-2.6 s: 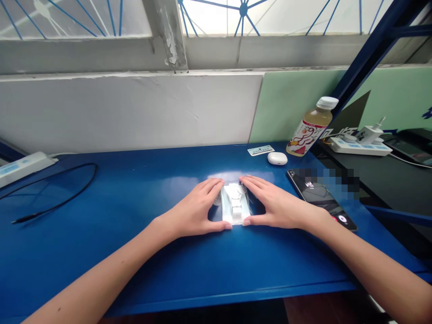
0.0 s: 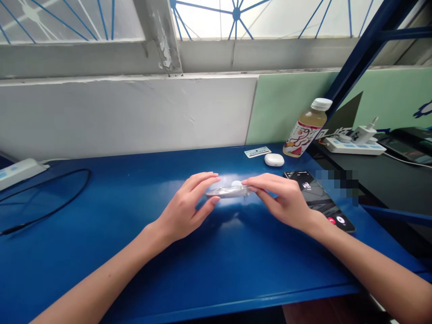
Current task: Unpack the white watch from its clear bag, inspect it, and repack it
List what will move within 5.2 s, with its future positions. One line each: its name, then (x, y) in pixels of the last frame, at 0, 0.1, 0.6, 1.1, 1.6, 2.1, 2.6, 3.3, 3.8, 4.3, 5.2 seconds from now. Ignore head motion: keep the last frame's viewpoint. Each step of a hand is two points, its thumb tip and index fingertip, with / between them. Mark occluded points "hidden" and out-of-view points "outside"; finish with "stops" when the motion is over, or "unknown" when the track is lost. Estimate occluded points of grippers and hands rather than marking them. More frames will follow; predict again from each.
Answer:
clear plastic bag with card insert and round tag: (231, 191) (233, 197) (230, 201) (228, 201) (227, 202) (227, 205) (229, 205) (230, 205) (230, 205) (224, 202) (225, 201)
left hand: (216, 197)/(222, 181) (217, 198)/(221, 175) (222, 219)/(224, 186) (224, 218)/(221, 189) (226, 217)/(223, 189) (226, 220)/(223, 193) (228, 223)/(224, 192) (226, 225)/(226, 196) (228, 221)/(227, 194) (219, 218)/(219, 194) (228, 215)/(225, 190)
right hand: (254, 188)/(241, 187) (253, 184)/(244, 182) (245, 188)/(239, 185) (242, 211)/(236, 186) (240, 209)/(234, 190) (240, 212)/(234, 191) (242, 218)/(237, 193) (245, 201)/(236, 199) (251, 201)/(235, 201) (253, 196)/(237, 196) (241, 206)/(237, 200)

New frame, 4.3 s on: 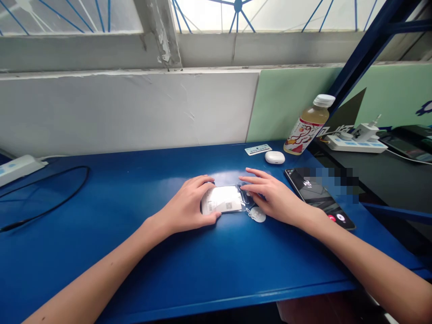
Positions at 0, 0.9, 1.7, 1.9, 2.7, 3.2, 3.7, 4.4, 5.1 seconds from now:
white wristwatch: hidden hidden (246, 201) (249, 201) (264, 155) (244, 175) (229, 189) (220, 173) (222, 167)
clear plastic bag with card insert and round tag: (223, 199) (225, 198) (224, 202) (224, 203) (220, 187) (230, 200) (238, 207) stops
left hand: (219, 215)/(219, 192) (227, 212)/(225, 187) (228, 218)/(226, 192) (228, 217)/(226, 191) (220, 201)/(215, 177) (233, 214)/(224, 181) (230, 199)/(234, 184) (233, 182)/(240, 197) (231, 185)/(244, 199)
right hand: (253, 193)/(237, 193) (241, 204)/(237, 197) (243, 210)/(239, 204) (246, 209)/(241, 201) (271, 161)/(263, 157) (255, 179)/(246, 176) (241, 190)/(234, 187) (218, 141)/(192, 159) (224, 138)/(194, 154)

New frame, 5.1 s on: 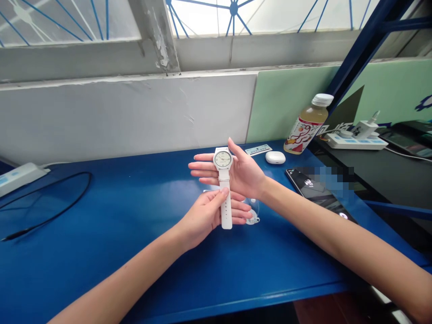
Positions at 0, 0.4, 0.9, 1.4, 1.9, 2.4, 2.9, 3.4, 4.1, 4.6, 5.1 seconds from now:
white wristwatch: (223, 169) (221, 170) (222, 170) (222, 167) (223, 167) (235, 150) (214, 173) (221, 175) (225, 175) (220, 170) (240, 195)
left hand: (234, 187)/(246, 201) (233, 187)/(247, 203) (236, 186)/(245, 204) (236, 185)/(248, 196) (237, 189)/(245, 197) (229, 194)/(250, 188) (233, 187)/(239, 197) (232, 184)/(242, 195) (236, 190)/(246, 205) (222, 181)/(230, 187) (231, 203)/(238, 192)
right hand: (225, 140)/(195, 158) (225, 141)/(193, 160) (222, 148)/(195, 161) (215, 150)/(211, 154) (212, 158)/(196, 155) (241, 132)/(224, 130) (199, 169)/(209, 169) (206, 162)/(199, 166) (213, 149)/(196, 155) (212, 152)/(199, 154) (250, 200)/(245, 191)

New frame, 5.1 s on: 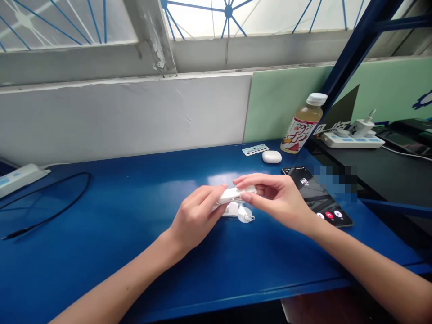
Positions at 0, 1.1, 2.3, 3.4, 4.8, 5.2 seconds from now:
white wristwatch: (233, 193) (242, 190) (237, 196) hidden hidden hidden
clear plastic bag with card insert and round tag: (232, 209) (224, 195) (227, 199) stops
left hand: (224, 202)/(231, 190) (226, 205)/(224, 183) (228, 208)/(226, 188) (230, 217)/(226, 189) (227, 214)/(228, 191) (224, 210)/(228, 189)
right hand: (242, 197)/(238, 190) (248, 193)/(242, 190) (249, 195)/(243, 195) (251, 192)/(240, 186) (240, 209)/(227, 202) (249, 196)/(231, 186)

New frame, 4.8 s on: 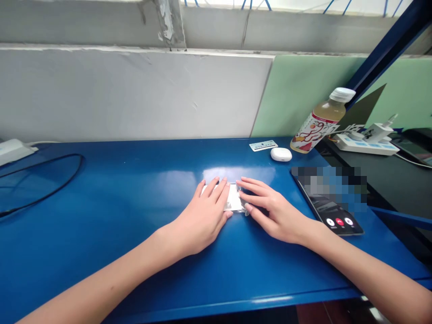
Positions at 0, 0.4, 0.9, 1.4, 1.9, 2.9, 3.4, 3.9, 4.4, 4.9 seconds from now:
white wristwatch: hidden hidden (247, 188) (247, 192) (247, 197) (242, 196) stops
clear plastic bag with card insert and round tag: (229, 197) (231, 196) (242, 195) (244, 200) (248, 208) (243, 202) (239, 204) stops
left hand: (232, 212)/(233, 187) (229, 208)/(234, 185) (228, 190)/(242, 187) (242, 199)/(241, 195) (223, 187)/(220, 184) (231, 213)/(221, 174) (231, 225)/(226, 178) (230, 232)/(224, 176) (228, 203)/(219, 185) (219, 198)/(216, 190)
right hand: (248, 208)/(233, 200) (257, 195)/(238, 182) (266, 181)/(264, 182) (260, 179)/(255, 184) (256, 182)/(249, 181) (248, 218)/(243, 178) (253, 231)/(246, 175) stops

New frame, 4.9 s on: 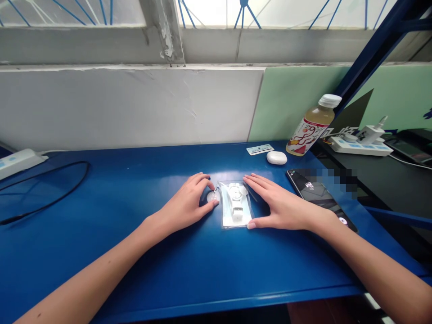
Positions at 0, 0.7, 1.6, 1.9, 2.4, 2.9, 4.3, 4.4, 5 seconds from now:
clear plastic bag with card insert and round tag: (236, 205) (236, 205) (233, 205) (233, 206) (235, 206) (234, 206) (228, 198) (229, 198) (232, 186)
left hand: (217, 200)/(215, 193) (217, 203)/(212, 196) (229, 230)/(224, 183) (230, 230)/(224, 183) (231, 232)/(224, 184) (232, 231)/(229, 184) (220, 220)/(218, 185) (220, 217)/(218, 185) (217, 197)/(216, 170)

